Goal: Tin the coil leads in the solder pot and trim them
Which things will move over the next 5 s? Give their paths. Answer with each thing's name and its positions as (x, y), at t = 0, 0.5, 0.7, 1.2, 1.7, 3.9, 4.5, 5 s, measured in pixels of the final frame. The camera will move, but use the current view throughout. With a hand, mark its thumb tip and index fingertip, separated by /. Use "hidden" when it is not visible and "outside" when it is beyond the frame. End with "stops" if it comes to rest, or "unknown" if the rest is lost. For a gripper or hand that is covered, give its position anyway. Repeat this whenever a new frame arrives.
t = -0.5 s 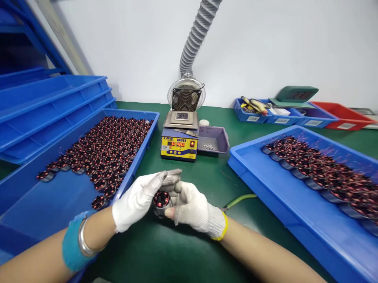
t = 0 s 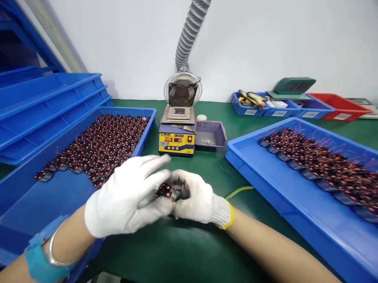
copper-wound coil: (166, 192) (166, 187) (175, 178) (184, 163) (191, 94) (190, 92) (172, 195) (173, 209)
green-handled cutting pliers: (233, 196) (233, 196) (233, 196) (233, 196) (233, 196) (233, 196) (233, 196) (219, 210)
right hand: (167, 206)/(164, 184) (168, 201)/(165, 173) (173, 193)/(172, 168) (182, 169)/(182, 151) (186, 86)/(193, 97) (187, 84)/(190, 99) (166, 206)/(172, 187) (217, 247)/(214, 205)

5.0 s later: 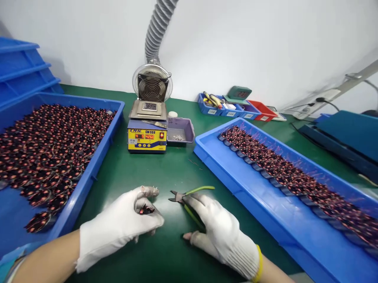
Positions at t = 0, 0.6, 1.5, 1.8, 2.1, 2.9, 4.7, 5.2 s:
copper-wound coil: (146, 210) (143, 224) (144, 233) (144, 234) (144, 234) (144, 233) (280, 200) hidden
green-handled cutting pliers: (190, 200) (184, 201) (185, 218) (184, 221) (184, 221) (184, 220) (196, 194) (196, 194)
left hand: (163, 215)/(159, 194) (162, 230)/(157, 211) (160, 243)/(160, 230) (160, 248)/(165, 224) (161, 250)/(164, 226) (162, 247)/(166, 226) unknown
right hand: (189, 234)/(185, 196) (196, 211)/(189, 192) (201, 242)/(174, 216) (203, 248)/(173, 217) (204, 253)/(173, 221) (201, 243)/(176, 228) (265, 198)/(267, 189) unknown

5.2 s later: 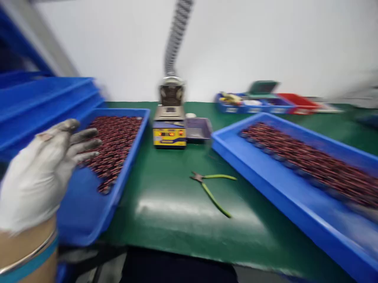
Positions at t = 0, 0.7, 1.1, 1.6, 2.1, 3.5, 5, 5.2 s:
copper-wound coil: (105, 188) (94, 189) (84, 183) (170, 157) (167, 161) (165, 172) (170, 160) (168, 162)
left hand: (67, 129)/(77, 120) (102, 196)/(102, 188) (102, 173)/(99, 185) (169, 154)/(170, 147) (153, 149)/(155, 154) (158, 154)/(156, 156) (154, 150)/(148, 157) (159, 144)/(158, 154)

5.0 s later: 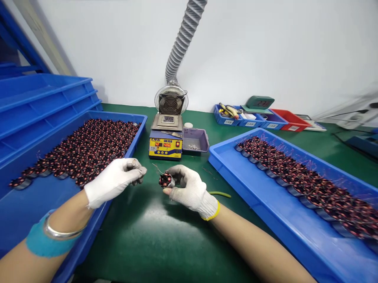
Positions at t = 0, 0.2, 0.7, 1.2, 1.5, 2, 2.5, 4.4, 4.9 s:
copper-wound coil: (167, 181) (164, 184) (165, 185) (164, 189) (163, 187) (165, 190) (169, 188) hidden hidden
left hand: (150, 168)/(143, 175) (156, 162)/(154, 172) (150, 165)/(148, 170) (166, 176)/(161, 179) (123, 142)/(124, 147) (136, 151)/(134, 156) (137, 159)/(134, 163) (165, 211)/(162, 214) (166, 212)/(162, 214)
right hand: (163, 190)/(167, 174) (162, 194)/(165, 177) (161, 193)/(165, 178) (159, 198)/(163, 182) (159, 199)/(164, 182) (161, 203)/(165, 184) (164, 200)/(167, 181) unknown

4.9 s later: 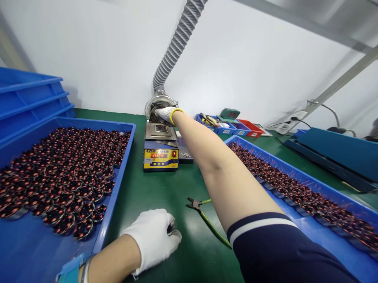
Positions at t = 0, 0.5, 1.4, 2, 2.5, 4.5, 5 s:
copper-wound coil: hidden (171, 116) (171, 116) (172, 116) (165, 123) hidden hidden
copper-wound coil: outside outside outside outside outside outside (61, 215)
left hand: (177, 234)/(171, 236) (178, 233)/(172, 235) (177, 234)/(171, 236) (177, 234)/(171, 237) (177, 235)/(172, 237) outside outside

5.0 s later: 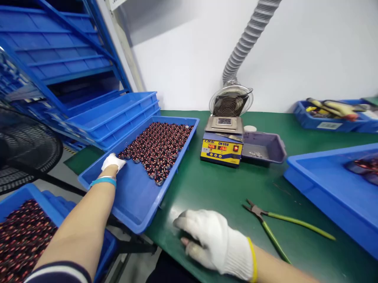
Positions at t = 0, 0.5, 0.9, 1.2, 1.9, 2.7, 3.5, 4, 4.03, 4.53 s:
copper-wound coil: (153, 163) (192, 168) (229, 172) (246, 160) (228, 176) (241, 175) (249, 172) (248, 172) (248, 172) (252, 173)
right hand: (187, 241)/(177, 227) (199, 218)/(192, 195) (224, 179)/(227, 164) (250, 167)/(243, 152) (238, 175)/(223, 167) (253, 170)/(237, 164) (258, 165)/(247, 164) (257, 165)/(244, 164) (257, 165)/(244, 164) (258, 165)/(247, 165)

